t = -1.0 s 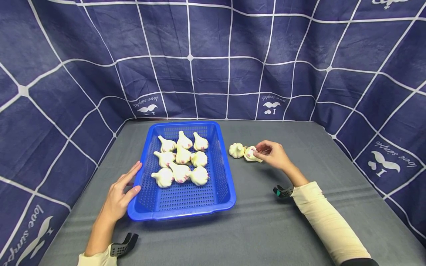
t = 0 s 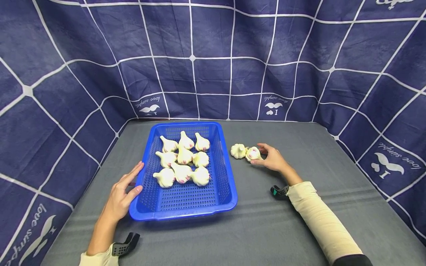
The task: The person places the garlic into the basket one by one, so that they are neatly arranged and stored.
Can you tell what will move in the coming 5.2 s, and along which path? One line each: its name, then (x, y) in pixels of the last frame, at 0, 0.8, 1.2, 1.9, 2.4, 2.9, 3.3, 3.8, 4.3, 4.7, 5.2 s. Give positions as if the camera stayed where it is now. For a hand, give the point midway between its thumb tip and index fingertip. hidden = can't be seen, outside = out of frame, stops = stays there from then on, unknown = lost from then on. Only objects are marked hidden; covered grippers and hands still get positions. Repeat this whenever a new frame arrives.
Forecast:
white garlic bulb: (253, 154) (255, 155) (260, 154) (255, 155) (250, 153) (245, 151) (242, 150) (233, 148) (221, 150) (210, 152) (188, 159)
right hand: (253, 154) (253, 156) (257, 156) (250, 159) (245, 155) (239, 153) (237, 154) (229, 151) (216, 153) (207, 156) (189, 165)

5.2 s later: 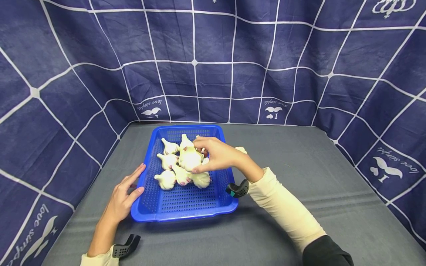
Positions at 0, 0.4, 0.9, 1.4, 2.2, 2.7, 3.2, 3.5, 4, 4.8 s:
white garlic bulb: (190, 160) (174, 167) (163, 185) (164, 195) (164, 194) (164, 193) (171, 196) stops
right hand: (190, 166) (175, 173) (165, 190) (166, 198) (166, 198) (160, 193) (160, 179) (162, 169) (184, 154) (212, 148)

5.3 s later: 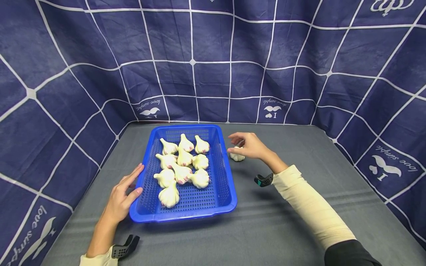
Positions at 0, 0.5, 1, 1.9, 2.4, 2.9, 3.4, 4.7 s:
white garlic bulb: (238, 154) (238, 154) (238, 153) (238, 154) (238, 153) (240, 153) (243, 152) (239, 142)
right hand: (226, 145) (235, 148) (236, 152) (235, 155) (235, 155) (237, 154) (239, 153) (237, 142)

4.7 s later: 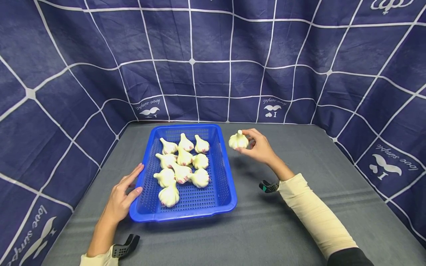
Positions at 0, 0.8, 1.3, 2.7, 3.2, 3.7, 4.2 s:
white garlic bulb: (238, 141) (235, 139) (226, 142) (202, 177) (195, 188) (189, 194) hidden
right hand: (236, 141) (233, 140) (225, 143) (201, 179) (191, 190) (187, 196) unknown

